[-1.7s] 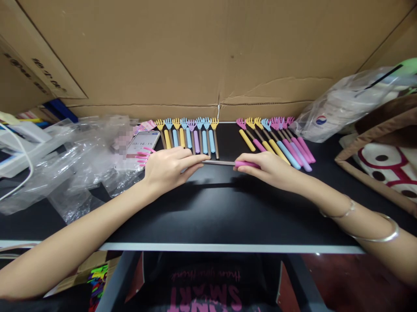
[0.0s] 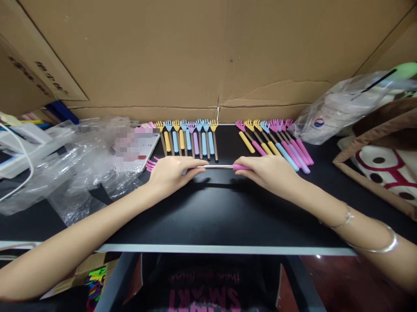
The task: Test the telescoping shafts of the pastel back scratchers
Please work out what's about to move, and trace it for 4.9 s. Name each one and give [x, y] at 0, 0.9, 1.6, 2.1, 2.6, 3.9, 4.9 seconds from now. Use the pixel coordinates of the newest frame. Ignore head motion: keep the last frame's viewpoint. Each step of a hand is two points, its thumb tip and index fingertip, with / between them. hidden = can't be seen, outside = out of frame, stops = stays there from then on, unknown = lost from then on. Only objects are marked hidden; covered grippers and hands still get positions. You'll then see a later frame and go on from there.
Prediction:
left hand: [204, 168]/[205, 164] [206, 172]/[206, 166] [205, 167]/[207, 160] [204, 167]/[209, 160] [205, 170]/[208, 163] [209, 172]/[211, 173] [207, 171]/[209, 169]

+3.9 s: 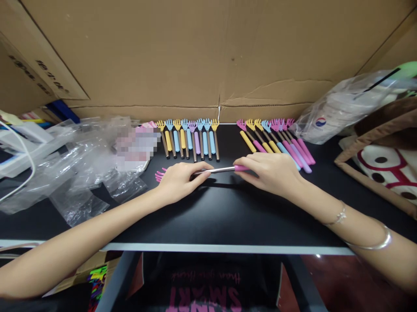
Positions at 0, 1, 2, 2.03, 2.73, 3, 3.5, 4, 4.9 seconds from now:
pink telescoping back scratcher: [218, 171] [216, 168] [219, 158] [220, 159] [218, 167] stops
left hand: [211, 172]/[212, 172] [209, 171]/[210, 169] [198, 161]/[195, 159] [198, 161]/[195, 160] [196, 164]/[194, 162] [199, 166]/[200, 162] [204, 170]/[206, 163] [205, 173]/[207, 166] [207, 171]/[209, 169]
right hand: [237, 169]/[239, 165] [240, 169]/[238, 166] [248, 159]/[246, 157] [247, 160]/[246, 157] [243, 171]/[243, 179] [240, 171]/[242, 177] [242, 168]/[245, 172] [243, 167]/[247, 166] [243, 165]/[248, 161]

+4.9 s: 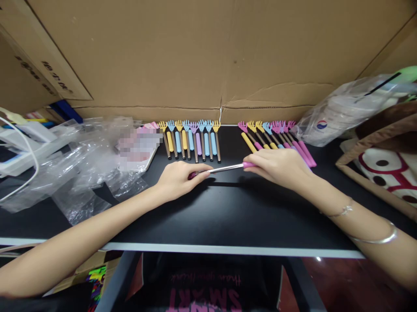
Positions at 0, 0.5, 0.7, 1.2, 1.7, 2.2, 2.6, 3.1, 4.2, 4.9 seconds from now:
right hand: [245, 167]/[249, 163] [242, 169]/[245, 168] [242, 174]/[243, 178] [240, 178]/[245, 186] [240, 172]/[245, 172] [240, 170]/[247, 169] [243, 170]/[245, 169] [247, 172]/[243, 170] [247, 171]/[244, 171] [247, 176]/[243, 175]

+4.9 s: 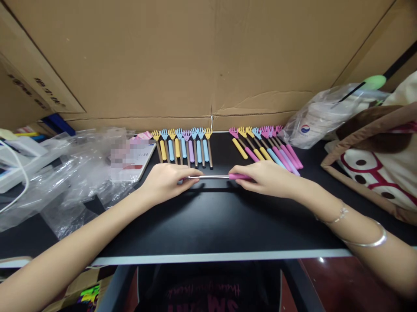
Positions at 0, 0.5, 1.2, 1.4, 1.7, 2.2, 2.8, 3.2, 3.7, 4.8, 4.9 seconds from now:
right hand: [237, 180]/[234, 180] [230, 181]/[235, 181] [231, 179]/[234, 177] [232, 179]/[236, 177] [235, 184]/[243, 182] [249, 177]/[242, 172] [240, 173]/[237, 176] [239, 173]/[237, 176] [239, 172]/[239, 173] stops

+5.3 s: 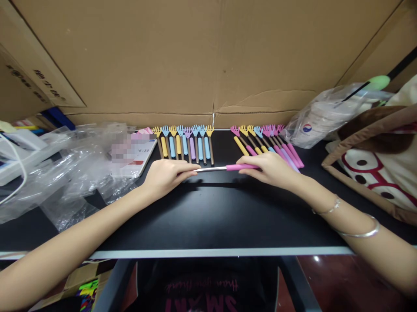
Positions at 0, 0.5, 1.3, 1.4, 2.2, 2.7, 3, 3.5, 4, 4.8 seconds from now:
left hand: [197, 171]/[198, 168] [198, 174]/[201, 175] [198, 173]/[197, 170] [198, 172]/[197, 169] [197, 172]/[198, 170] [199, 174]/[200, 171] [199, 175]/[200, 173] [199, 176]/[200, 175] [201, 177]/[200, 184] [200, 175]/[197, 169]
right hand: [239, 171]/[237, 167] [241, 171]/[240, 166] [236, 173]/[234, 170] [235, 174]/[234, 173] [233, 177]/[234, 179] [235, 175]/[241, 173] [235, 175]/[240, 172] [235, 176]/[239, 172] [236, 174]/[239, 170] [232, 181]/[231, 187]

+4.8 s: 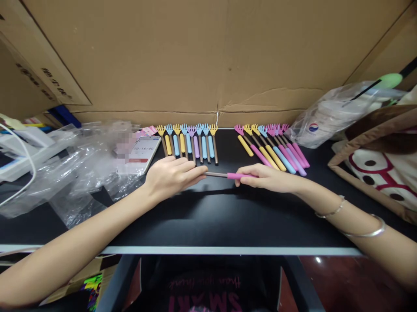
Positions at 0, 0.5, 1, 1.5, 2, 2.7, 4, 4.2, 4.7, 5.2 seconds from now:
left hand: [205, 173]/[202, 168] [205, 175]/[199, 172] [206, 177]/[207, 182] [207, 179]/[207, 182] [207, 179]/[208, 178] [204, 176]/[204, 171] [205, 177]/[202, 175] stops
right hand: [237, 180]/[235, 186] [235, 178]/[233, 180] [238, 178]/[239, 173] [239, 178]/[239, 174] [238, 178]/[238, 175] [233, 182]/[231, 180] [232, 178]/[232, 179] [233, 178]/[235, 176] stops

